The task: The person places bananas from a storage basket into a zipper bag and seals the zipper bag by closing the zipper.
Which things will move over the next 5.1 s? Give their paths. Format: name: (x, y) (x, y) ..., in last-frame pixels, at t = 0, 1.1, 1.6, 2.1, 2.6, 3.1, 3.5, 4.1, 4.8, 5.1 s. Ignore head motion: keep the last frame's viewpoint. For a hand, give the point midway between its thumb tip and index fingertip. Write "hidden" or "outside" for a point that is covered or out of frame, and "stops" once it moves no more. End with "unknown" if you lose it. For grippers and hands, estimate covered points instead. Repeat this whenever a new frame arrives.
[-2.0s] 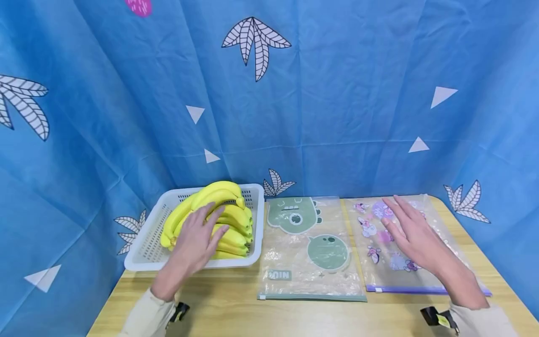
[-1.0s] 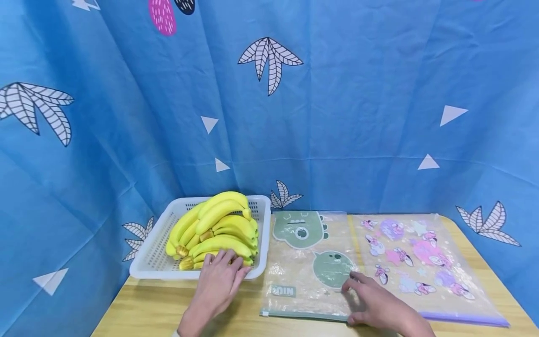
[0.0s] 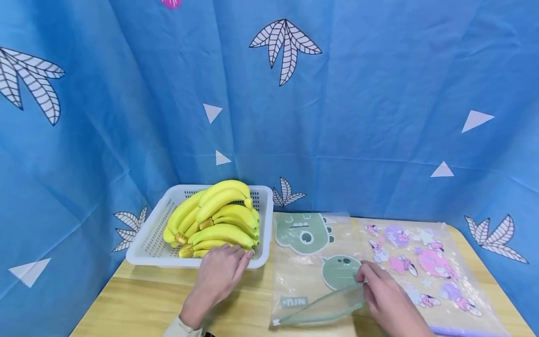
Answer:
clear zipper bag with green dinosaur print: (317, 267) (372, 272) (391, 265) (412, 262) (392, 246) (378, 241) (371, 236) (342, 223) (364, 209) (369, 217)
left hand: (241, 264) (239, 264) (247, 264) (248, 261) (256, 256) (339, 266) (344, 262) (312, 229) (343, 228) (325, 226)
right hand: (359, 286) (421, 253) (442, 248) (475, 237) (414, 221) (372, 219) (358, 226) (364, 237) (380, 219) (408, 205)

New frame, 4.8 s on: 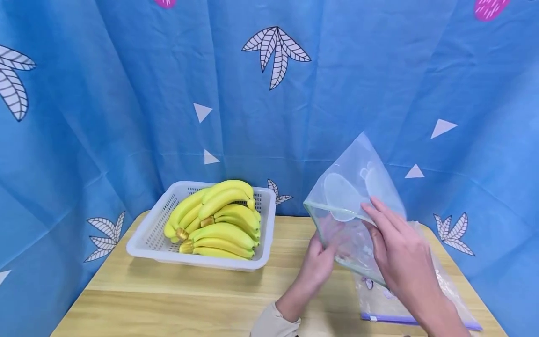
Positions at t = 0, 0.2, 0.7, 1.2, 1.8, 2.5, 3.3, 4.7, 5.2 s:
clear zipper bag with green dinosaur print: (354, 206) (357, 213) (349, 232) (385, 242) (359, 236) (354, 231) (356, 231) (350, 233) (349, 235)
left hand: (333, 224) (316, 224) (325, 223) (347, 233) (316, 220) (293, 216) (229, 219) (194, 238) (198, 237)
right hand: (370, 214) (393, 201) (368, 208) (391, 194) (372, 200) (360, 192) (357, 189) (363, 201) (365, 204)

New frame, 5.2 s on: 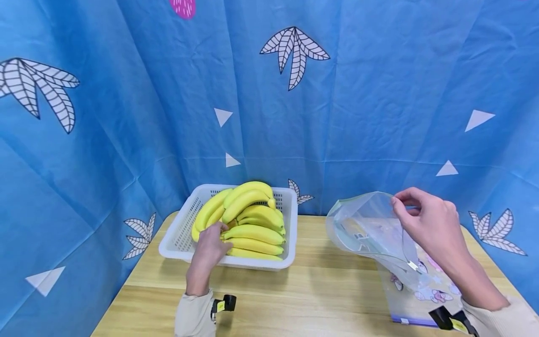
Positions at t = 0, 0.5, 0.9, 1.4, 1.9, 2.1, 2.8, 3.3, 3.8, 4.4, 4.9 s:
clear zipper bag with green dinosaur print: (375, 234) (372, 235) (372, 237) (374, 238) (380, 240) (386, 242) (386, 245) (374, 252) (373, 257) (384, 243) (400, 245)
bunch of yellow bananas: (251, 242) (253, 241) (254, 238) (254, 232) (300, 219) (340, 219) (372, 231) (359, 224) (361, 240) (349, 225) (371, 244)
left hand: (223, 237) (227, 231) (229, 221) (230, 213) (251, 201) (279, 197) (320, 209) (319, 209) (331, 223) (321, 217) (352, 241)
right hand: (391, 202) (391, 205) (388, 206) (394, 210) (400, 214) (399, 216) (390, 218) (378, 227) (370, 232) (364, 241) (371, 241)

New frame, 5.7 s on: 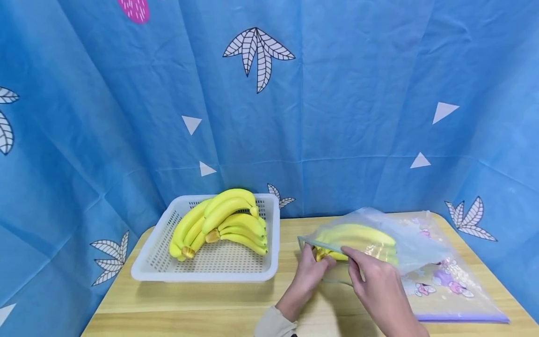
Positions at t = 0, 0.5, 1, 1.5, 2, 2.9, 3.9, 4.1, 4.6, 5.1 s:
clear zipper bag with green dinosaur print: (375, 245) (355, 252) (356, 248) (354, 249) (350, 245) (347, 247) (345, 246) (344, 246) (346, 246) (348, 244)
bunch of yellow bananas: (190, 227) (190, 227) (190, 227) (190, 227) (190, 227) (190, 227) (193, 224) (193, 225) (194, 226) (184, 215)
left hand: (325, 247) (320, 246) (328, 252) (319, 250) (303, 237) (216, 221) (183, 244) (187, 248) (180, 241) (164, 232)
right hand: (343, 257) (330, 272) (337, 257) (351, 235) (350, 224) stops

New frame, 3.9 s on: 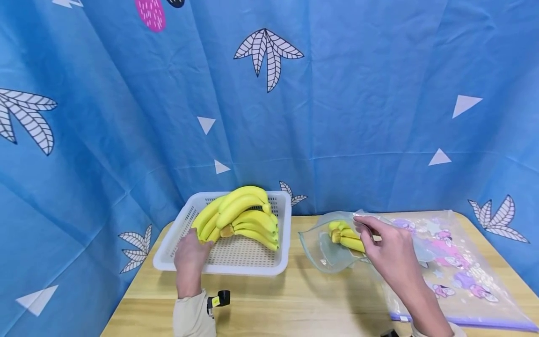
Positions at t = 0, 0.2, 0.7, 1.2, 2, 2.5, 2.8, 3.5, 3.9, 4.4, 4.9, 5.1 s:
clear zipper bag with green dinosaur print: (354, 243) (353, 244) (355, 243) (357, 242) (355, 243) (354, 243) (355, 242) (360, 243) (363, 243) stops
bunch of yellow bananas: (207, 219) (207, 219) (208, 220) (199, 209) (212, 221) (212, 222) (202, 206) (270, 219) (311, 237) (318, 234) (322, 233) (330, 239)
left hand: (198, 238) (203, 241) (196, 235) (181, 226) (188, 229) (194, 231) (182, 215) (248, 216) (287, 231) (299, 230) (305, 229) (319, 237)

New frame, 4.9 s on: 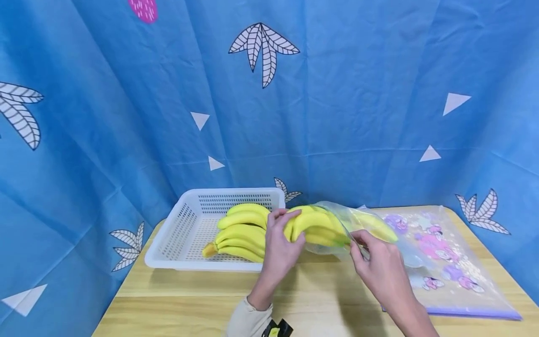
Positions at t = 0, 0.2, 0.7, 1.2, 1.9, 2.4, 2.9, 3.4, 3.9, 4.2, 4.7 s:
clear zipper bag with green dinosaur print: (362, 234) (359, 235) (363, 237) (362, 239) (363, 233) (369, 237) (370, 242) stops
bunch of yellow bananas: (317, 227) (324, 234) (338, 247) (348, 239) (359, 228) (366, 236) (369, 236) stops
left hand: (300, 224) (313, 232) (324, 244) (328, 242) (338, 226) (339, 239) (337, 239) (335, 242) (335, 244) (335, 255) (351, 290)
right hand: (347, 241) (343, 241) (341, 241) (332, 255) (350, 264) (353, 276) (354, 286) (380, 286) (374, 302) stops

